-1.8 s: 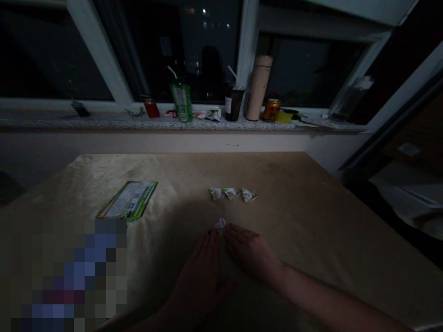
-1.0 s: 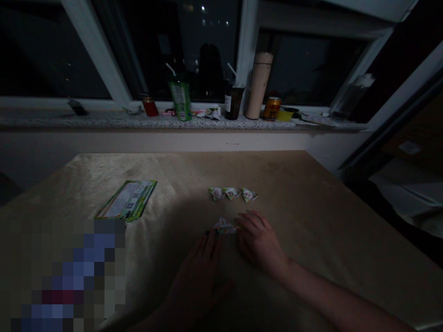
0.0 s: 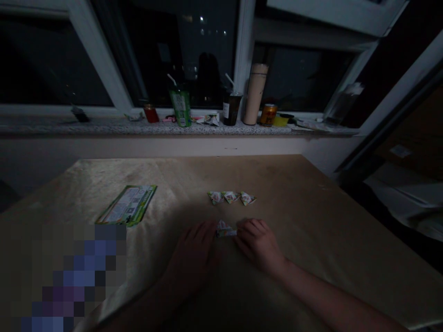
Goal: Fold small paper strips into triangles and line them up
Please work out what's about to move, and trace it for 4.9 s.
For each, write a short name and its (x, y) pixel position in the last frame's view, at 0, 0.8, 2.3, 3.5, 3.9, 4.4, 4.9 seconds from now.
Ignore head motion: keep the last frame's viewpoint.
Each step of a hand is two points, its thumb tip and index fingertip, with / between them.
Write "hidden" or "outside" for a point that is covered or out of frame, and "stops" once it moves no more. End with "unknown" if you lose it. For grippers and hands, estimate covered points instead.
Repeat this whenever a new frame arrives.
green and white printed paper piece: (226, 230) (221, 230) (230, 240) (230, 240) (229, 240) (227, 233) (224, 233)
left hand: (220, 247)/(218, 225) (214, 234)/(218, 221) (225, 273)/(237, 250) (229, 276)/(237, 248) (229, 268)/(238, 248) (226, 267)/(237, 242) (218, 249)/(225, 231)
right hand: (237, 237)/(237, 237) (230, 239)/(226, 235) (235, 241)/(237, 239) (233, 240)/(234, 232) (233, 239)/(232, 234) (235, 227)/(230, 226) (226, 240)/(220, 227)

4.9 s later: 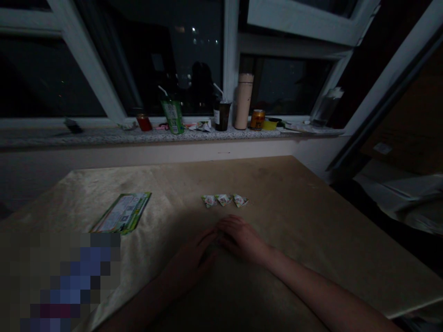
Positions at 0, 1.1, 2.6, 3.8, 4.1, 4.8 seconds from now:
left hand: (212, 253)/(219, 234) (207, 245)/(212, 244) (204, 238)/(213, 227) (201, 237)/(211, 221) (210, 245)/(214, 228) (202, 229)/(213, 221)
right hand: (220, 243)/(213, 231) (221, 244)/(215, 241) (217, 251)/(214, 249) (220, 252)/(211, 247) (218, 249)/(211, 244) (222, 245)/(211, 242)

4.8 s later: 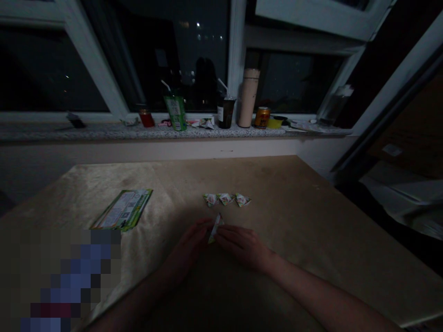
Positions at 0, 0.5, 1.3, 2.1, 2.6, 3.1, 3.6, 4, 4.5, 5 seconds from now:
green and white printed paper piece: (215, 230) (211, 237) (216, 236) (220, 234) (220, 233) (219, 242) (219, 243) (222, 251) (222, 249) (222, 247)
left hand: (204, 228)/(214, 220) (211, 234)/(217, 225) (216, 235)/(221, 227) (214, 231)/(221, 227) (211, 229)/(219, 228) (211, 232)/(219, 232) (217, 236)/(221, 236) (220, 242)/(223, 242) (218, 241)/(222, 244) (218, 240)/(219, 248)
right hand: (223, 245)/(212, 242) (221, 248)/(212, 240) (218, 238)/(215, 223) (224, 231)/(220, 228) (228, 230)/(225, 232) (222, 235)/(222, 234) (219, 241)/(226, 229) (219, 235)/(224, 242) stops

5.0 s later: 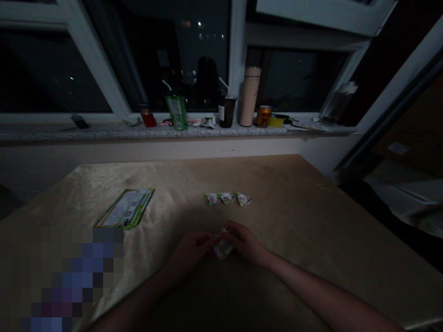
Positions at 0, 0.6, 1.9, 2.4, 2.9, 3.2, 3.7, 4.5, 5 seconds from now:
green and white printed paper piece: (223, 245) (218, 229) (223, 236) (222, 235) (221, 239) stops
left hand: (219, 239)/(221, 247) (217, 239)/(218, 238) (215, 237)/(219, 245) (214, 235)/(219, 238) (212, 239)/(215, 249) (213, 239)/(213, 252) (218, 256)/(218, 239) (216, 250)/(221, 239) (215, 240)/(211, 240)
right hand: (221, 235)/(224, 239) (218, 239)/(221, 239) (217, 247)/(218, 247) (229, 229)/(225, 237) (227, 235)/(226, 242) (225, 237)/(226, 244) (226, 238)/(225, 236) (225, 252)/(224, 246) (223, 237)/(224, 243)

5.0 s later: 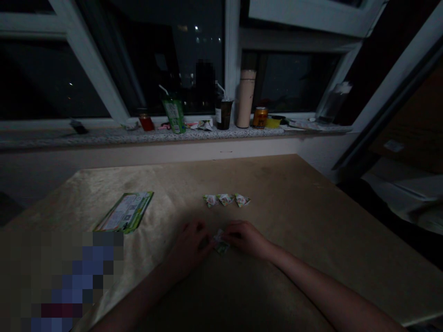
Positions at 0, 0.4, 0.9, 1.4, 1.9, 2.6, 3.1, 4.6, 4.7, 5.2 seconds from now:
left hand: (214, 242)/(210, 242) (212, 241)/(210, 241) (211, 237)/(211, 238) (212, 236)/(212, 238) (217, 237)/(213, 240) (222, 234)/(218, 237) (222, 233)/(218, 236) (220, 228)/(215, 228) stops
right hand: (222, 238)/(223, 244) (221, 236)/(221, 242) (221, 233)/(222, 241) (229, 239)/(233, 237) (229, 237)/(232, 237) (229, 235)/(230, 237) (232, 234)/(231, 236) (232, 232)/(228, 228) (230, 235)/(220, 230) (229, 249)/(218, 238)

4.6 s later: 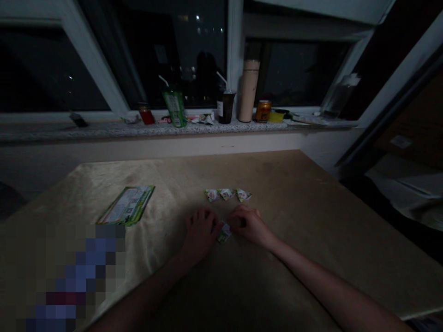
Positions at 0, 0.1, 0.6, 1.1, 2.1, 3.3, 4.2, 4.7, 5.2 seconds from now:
left hand: (220, 222)/(216, 222) (220, 222)/(216, 222) (220, 222)/(216, 222) (224, 237)/(224, 231) (237, 271)/(225, 236) (236, 291)/(224, 234) (237, 291)/(225, 233) (238, 293)/(224, 233) (234, 289)/(227, 232)
right hand: (233, 226)/(229, 222) (231, 229)/(221, 224) (229, 243)/(218, 231) (226, 246)/(219, 231) (227, 240)/(219, 232) (229, 237)/(219, 231) (234, 238)/(223, 235) (234, 236)/(227, 235) (235, 236)/(230, 238)

